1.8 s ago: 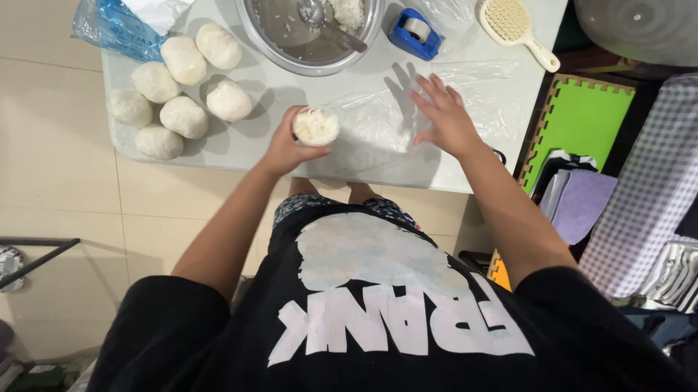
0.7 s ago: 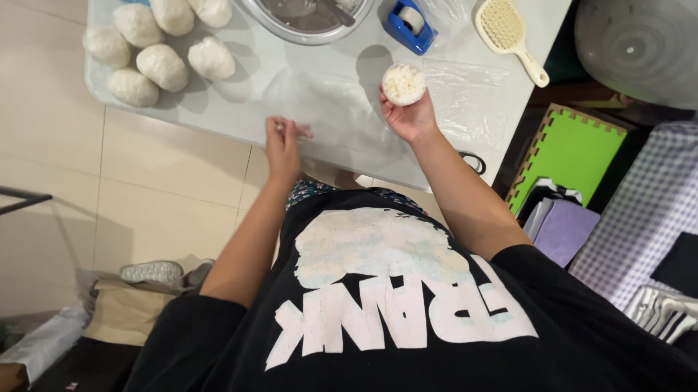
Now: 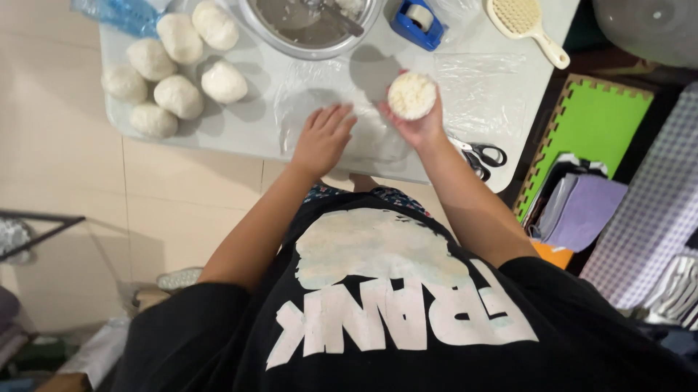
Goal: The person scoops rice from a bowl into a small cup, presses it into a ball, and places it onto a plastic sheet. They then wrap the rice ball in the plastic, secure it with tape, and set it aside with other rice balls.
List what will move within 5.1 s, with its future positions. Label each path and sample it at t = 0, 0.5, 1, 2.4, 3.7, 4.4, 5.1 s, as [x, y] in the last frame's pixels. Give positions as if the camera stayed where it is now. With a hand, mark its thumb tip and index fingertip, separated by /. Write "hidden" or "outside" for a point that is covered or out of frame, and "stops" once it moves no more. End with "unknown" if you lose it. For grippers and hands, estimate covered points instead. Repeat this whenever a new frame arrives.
small translucent plastic cup: [412, 97] [408, 119] [452, 125] [410, 125] [416, 63] stops
small white rice ball: [412, 95] [410, 112] [452, 116] [351, 115] stops
clear plastic wrapping sheet: [333, 109] [372, 119] [372, 119] [372, 119] [372, 119] [329, 120] [317, 122]
left hand: [346, 138]/[349, 119] [361, 151]/[357, 101] [344, 170]/[346, 109] [345, 169]/[339, 101] [419, 112]/[408, 83] [372, 155]/[367, 155] [341, 133]/[346, 144]
right hand: [429, 78]/[404, 71] [437, 106]/[407, 97] [470, 129]/[464, 109] [403, 137]/[424, 117] [427, 142]/[421, 139] [392, 103]/[413, 99] [371, 61]/[381, 55]

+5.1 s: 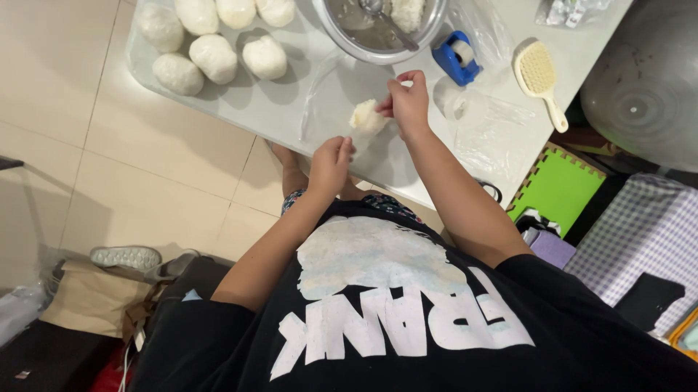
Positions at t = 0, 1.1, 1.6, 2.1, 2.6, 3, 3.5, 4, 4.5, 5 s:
small white rice ball: [369, 118] [369, 118] [339, 96] [355, 94] [413, 141] [453, 106] [452, 82] [450, 84] [450, 88] [428, 76]
clear plastic wrapping sheet: [358, 120] [278, 95] [334, 89] [365, 91] [447, 157] [467, 117] [485, 80] [484, 82] [480, 83] [454, 76]
left hand: [350, 140]/[352, 151] [303, 109]/[295, 108] [353, 124]/[339, 102] [354, 115]/[341, 71] [408, 151]/[418, 58] [370, 74]/[384, 45] [443, 47]/[453, 38] [430, 35]/[446, 43] [447, 48]/[449, 58] [402, 41]/[425, 48]
right hand: [391, 80]/[400, 78] [323, 80]/[326, 76] [378, 118]/[360, 102] [391, 131]/[390, 125] [407, 111]/[400, 96] [479, 97]/[474, 90] [467, 80]/[453, 47] [492, 73]/[483, 74] [457, 70]/[456, 69] [466, 66]/[464, 62]

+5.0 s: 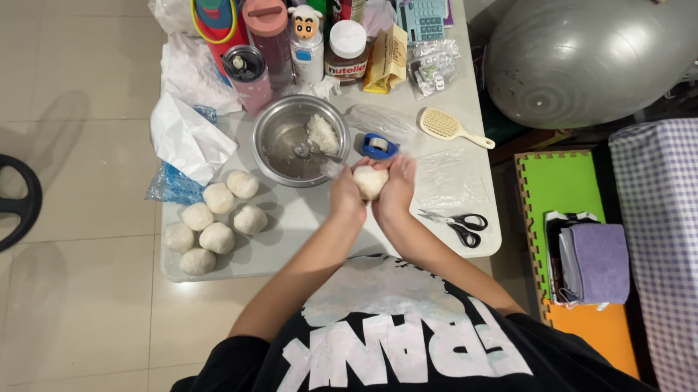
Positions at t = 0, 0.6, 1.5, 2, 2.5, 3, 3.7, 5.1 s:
small white rice ball: [370, 181] [358, 190] [377, 184] [376, 181] [379, 170] [377, 172] [392, 179] [377, 200]
clear plastic wrapping sheet: [370, 179] [358, 190] [377, 184] [377, 181] [379, 170] [377, 172] [393, 179] [377, 201]
left hand: [349, 168]/[366, 163] [342, 177]/[361, 167] [351, 168]/[361, 173] [348, 163]/[354, 177] [353, 163]/[361, 177] [352, 164]/[369, 170] [376, 195]/[366, 191] [388, 220]/[382, 181]
right hand: [397, 158]/[394, 157] [371, 179]/[373, 165] [397, 162]/[391, 152] [399, 151]/[395, 139] [406, 139]/[396, 133] [399, 141]/[390, 150] [405, 138]/[397, 149] [368, 169]/[364, 162]

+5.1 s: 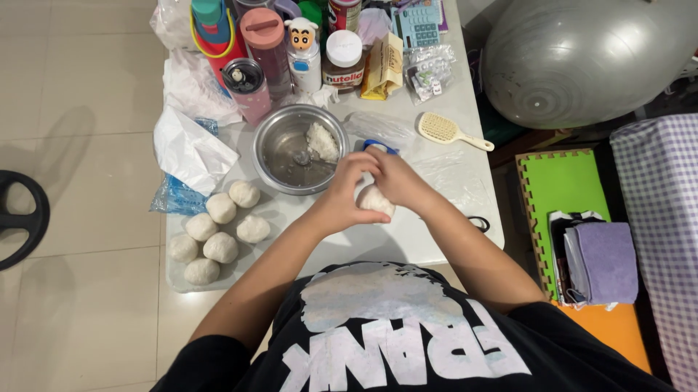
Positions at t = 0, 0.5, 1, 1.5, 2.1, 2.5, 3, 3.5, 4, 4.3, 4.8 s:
small white rice ball: [376, 201] [369, 195] [351, 202] [351, 214] [379, 172] [372, 147] [365, 147] [365, 144] [365, 146] [365, 144] [371, 148]
clear plastic wrapping sheet: [376, 201] [369, 195] [351, 202] [351, 214] [379, 172] [372, 147] [365, 147] [365, 144] [365, 146] [365, 144] [371, 148]
blue tape dispenser: [380, 148] [380, 148] [380, 148] [380, 148] [380, 148] [380, 148] [372, 138] [372, 124] [372, 113] [372, 103] [393, 104]
strip of clear tape: hidden hidden hidden hidden hidden hidden hidden [401, 141] [395, 136] [392, 139] [402, 123]
left hand: [387, 220]/[379, 182] [388, 208]/[368, 173] [365, 200]/[360, 186] [349, 200]/[357, 199] [388, 173]/[381, 165] [368, 133]/[369, 136] [362, 136]/[362, 139] [365, 135]/[360, 136] [364, 133]/[359, 135] [363, 133]/[359, 135] [370, 137]/[363, 138]
right hand: [367, 171]/[363, 164] [362, 165]/[373, 171] [367, 198]/[360, 190] [355, 213]/[358, 208] [396, 154]/[390, 153] [403, 122]/[400, 125] [383, 145]/[385, 144] [418, 133]/[418, 137] [404, 129]/[422, 127] [392, 138]/[412, 131] [404, 121]/[423, 111]

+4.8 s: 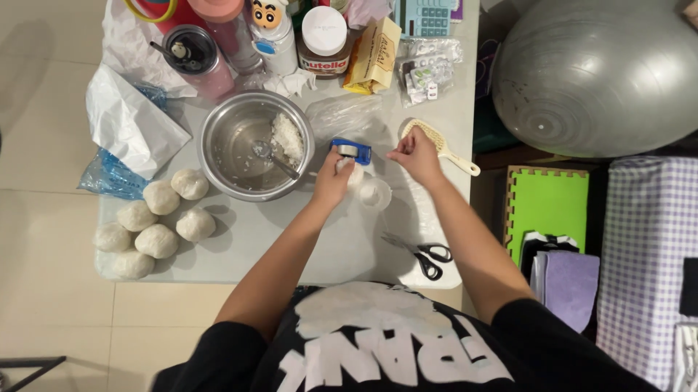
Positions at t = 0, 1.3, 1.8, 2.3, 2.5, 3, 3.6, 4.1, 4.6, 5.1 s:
small white rice ball: [351, 173] [360, 201] [366, 227] [368, 238] [366, 245] [362, 238] [352, 239] [236, 262] [239, 240] [200, 254]
clear plastic wrapping sheet: [351, 173] [360, 201] [366, 227] [368, 238] [366, 245] [362, 238] [352, 239] [236, 262] [239, 240] [200, 254]
strip of clear tape: [388, 155] hidden [372, 231] [374, 230] [378, 229] [378, 222] [362, 223] hidden hidden hidden
left hand: [351, 162]/[345, 159] [380, 185]/[376, 171] [377, 218]/[381, 213] [369, 217]/[378, 220] [371, 247]/[380, 237] [371, 256]/[369, 209] [358, 265]/[345, 193] [216, 244]/[246, 227] [208, 252]/[228, 251] [192, 240]/[210, 224]
right hand: [391, 152]/[413, 147] [369, 215]/[378, 198] [374, 240]/[390, 195] [372, 242]/[399, 216] [381, 229]/[402, 221] [389, 221]/[384, 221] [364, 228]/[362, 207] [226, 283]/[223, 248] [242, 219]/[234, 225] [193, 240]/[187, 245]

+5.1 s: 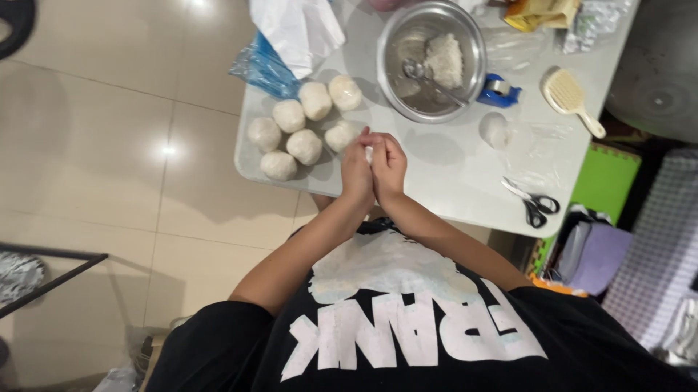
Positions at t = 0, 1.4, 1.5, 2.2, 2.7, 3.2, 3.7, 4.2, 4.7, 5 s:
small white rice ball: [370, 156] [356, 117] [355, 118] [355, 118] [362, 112] [351, 116] [355, 111] [360, 114] stops
clear plastic wrapping sheet: [370, 156] [356, 117] [355, 118] [355, 118] [362, 112] [351, 116] [355, 111] [360, 114] stops
left hand: [359, 140]/[369, 128] [319, 158]/[276, 117] [323, 163]/[280, 113] [336, 140]/[310, 99] [318, 168]/[275, 123] [317, 166]/[278, 125] [318, 166]/[278, 124] [309, 158]/[264, 124] [418, 135]/[420, 118] [492, 151]/[498, 142]
right hand: [379, 140]/[366, 144] [351, 94]/[354, 79] [351, 94]/[353, 80] [349, 91]/[344, 74] [362, 85]/[356, 69] [350, 158]/[335, 90] [342, 134]/[344, 85] [368, 95]/[365, 73] [490, 154]/[482, 153] [566, 150]/[557, 148]

